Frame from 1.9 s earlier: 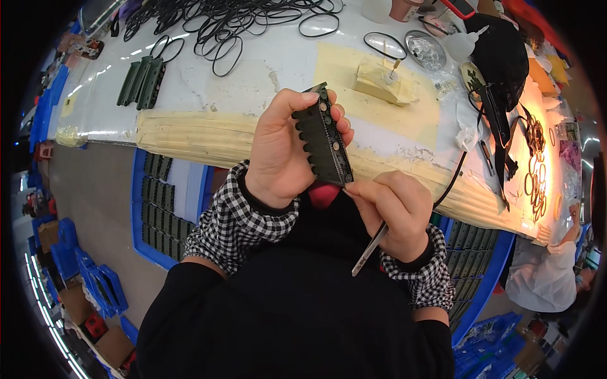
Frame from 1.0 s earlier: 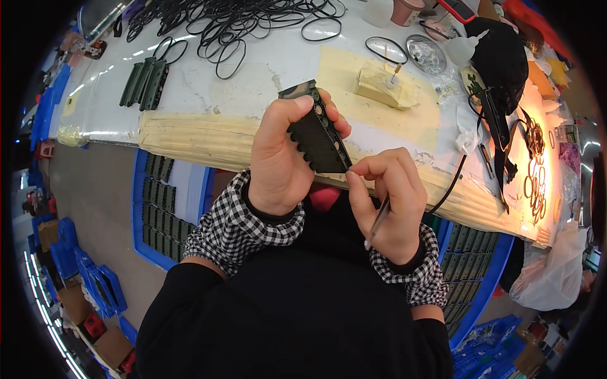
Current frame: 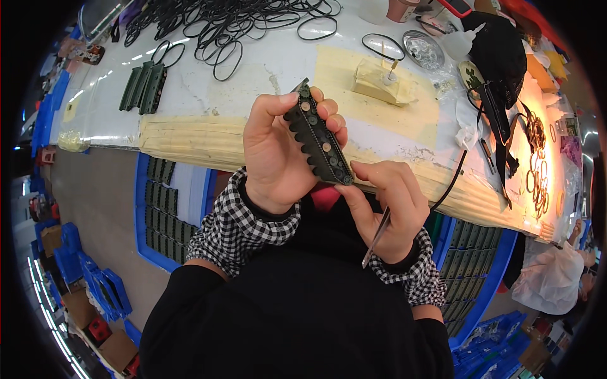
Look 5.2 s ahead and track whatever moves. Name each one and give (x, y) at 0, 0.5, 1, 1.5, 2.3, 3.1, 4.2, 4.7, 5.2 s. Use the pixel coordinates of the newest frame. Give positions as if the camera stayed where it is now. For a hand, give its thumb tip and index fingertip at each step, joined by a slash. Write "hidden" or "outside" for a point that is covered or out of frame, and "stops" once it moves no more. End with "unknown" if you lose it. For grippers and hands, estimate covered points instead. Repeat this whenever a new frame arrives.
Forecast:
green camouflage toy tank hull: (319, 135) (320, 147) (321, 149) (331, 156) (330, 156) (347, 142) (347, 159) (347, 143) (350, 143)
metal tweezers: (378, 232) (402, 227) (439, 217) (400, 193) (402, 183) (448, 128) (436, 131) (443, 119) (437, 113)
glue applicator needle: (392, 68) (392, 68) (392, 68) (392, 68) (392, 68) (392, 68) (388, 106) (413, 72) (391, 95)
left hand: (285, 95)/(313, 95) (301, 121)/(328, 120) (312, 142)/(323, 137) (312, 134)/(328, 135) (312, 140)/(329, 138) (331, 102)/(346, 115) (330, 116)/(364, 131) (330, 104)/(347, 118) (334, 104)/(363, 115)
right hand: (341, 188)/(360, 167) (361, 181)/(371, 160) (442, 191)/(386, 146) (358, 183)/(374, 146) (364, 164)/(366, 146) (425, 82)/(427, 74) (413, 94)/(404, 97) (424, 69)/(429, 72) (423, 84)/(406, 89)

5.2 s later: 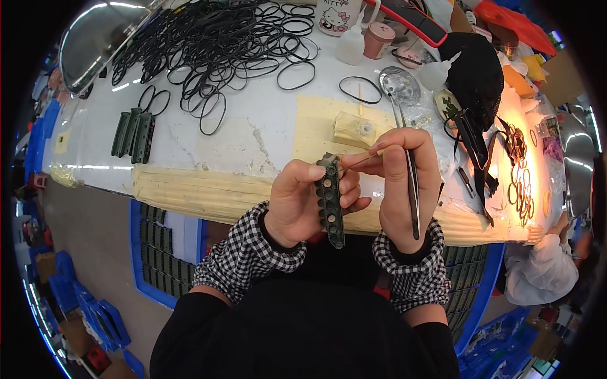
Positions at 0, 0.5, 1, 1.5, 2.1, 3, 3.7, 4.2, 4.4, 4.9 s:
green camouflage toy tank hull: (331, 200) (331, 201) (313, 176) (319, 180) (314, 178) (312, 193) (290, 192) (229, 173) (237, 178) (247, 187)
metal tweezers: (410, 169) (408, 170) (420, 172) (413, 184) (430, 174) (387, 207) (368, 213) (241, 97) (227, 144) (532, 137)
glue applicator needle: (366, 156) (363, 155) (389, 129) (365, 173) (386, 148) (376, 125) stops
left hand: (315, 166)/(342, 171) (315, 167)/(339, 174) (334, 185)/(323, 166) (337, 188)/(323, 172) (333, 187)/(321, 170) (285, 167)/(306, 171) (271, 175)/(289, 173) (203, 158)/(221, 151) (207, 159)/(224, 154) (216, 167)/(230, 160)
right hand: (395, 144)/(381, 146) (392, 142)/(377, 147) (399, 129)/(407, 131) (373, 164)/(381, 163) (394, 140)/(398, 143) (344, 199)/(344, 175) (333, 195)/(327, 183) (259, 90)/(255, 83) (251, 128)/(255, 119) (526, 136)/(526, 140)

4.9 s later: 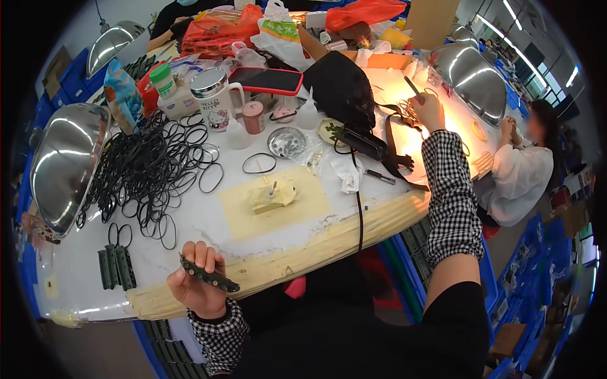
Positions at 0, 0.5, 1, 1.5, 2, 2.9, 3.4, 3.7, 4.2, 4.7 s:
green camouflage toy tank hull: (209, 275) (225, 274) (245, 267) (256, 267) (261, 270) (269, 265) (253, 266) (249, 263) (261, 251) (269, 259)
metal tweezers: (417, 93) (416, 100) (378, 138) (326, 201) (318, 202) (319, 223) (318, 226) (319, 232) (338, 201) (300, 226)
black rubber track loop: hidden hidden (348, 140) (281, 237) (284, 241) (278, 234) (270, 230) (270, 233) (286, 209) (255, 231)
left hand: (182, 270)/(189, 262) (197, 269)/(206, 263) (216, 261)/(231, 254) (229, 252)/(249, 249) (229, 250)/(254, 242) (285, 274)/(278, 258) (244, 263)/(253, 255) (233, 253)/(248, 248) (236, 240)/(250, 220) (278, 267)/(254, 228)
right hand: (411, 98)/(415, 100) (419, 102)/(424, 101) (366, 137)/(370, 133) (294, 220)/(289, 218) (287, 223)/(282, 233) (283, 241)/(277, 238) (288, 244)/(288, 243) (290, 242)/(290, 241) (298, 212)/(298, 213) (263, 242)/(263, 239)

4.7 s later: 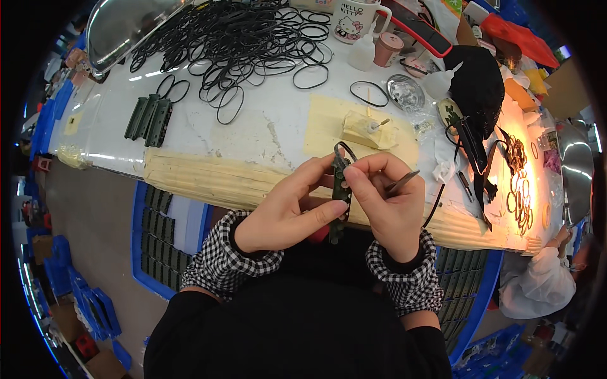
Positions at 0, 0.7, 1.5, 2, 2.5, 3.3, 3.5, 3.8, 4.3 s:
green camouflage toy tank hull: (340, 194) (324, 168) (320, 171) (319, 168) (326, 175) (323, 174) (327, 176) (326, 176) (332, 202)
metal tweezers: (398, 184) (395, 178) (359, 182) (344, 190) (356, 209) (341, 202) (379, 181) (363, 191) (383, 188)
black rubber track loop: (347, 156) (348, 151) (344, 152) (346, 151) (356, 157) (352, 158) (350, 154) (349, 156) (358, 188)
left hand: (346, 209)/(342, 152) (338, 187)/(314, 129) (333, 186)/(309, 133) (330, 179)/(311, 133) (333, 191)/(313, 134) (338, 190)/(317, 128) (338, 190)/(321, 129) (337, 191)/(320, 131) (331, 195)/(346, 152)
right hand: (349, 173)/(349, 170) (351, 166)/(350, 163) (333, 170)/(343, 169) (330, 174)/(341, 169) (337, 179)/(350, 167) (338, 170)/(346, 170) (338, 168)/(343, 173) (336, 176)/(346, 175) (358, 169)/(355, 158)

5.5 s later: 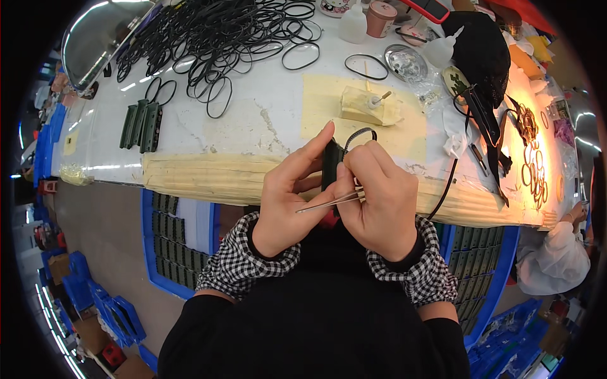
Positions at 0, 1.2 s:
green camouflage toy tank hull: (332, 172) (329, 209)
metal tweezers: (337, 200) (384, 222)
black rubber track loop: (360, 148) (356, 195)
left hand: (346, 186)/(330, 124) (338, 177)/(361, 160)
right hand: (346, 170)/(352, 173) (358, 169)/(361, 161)

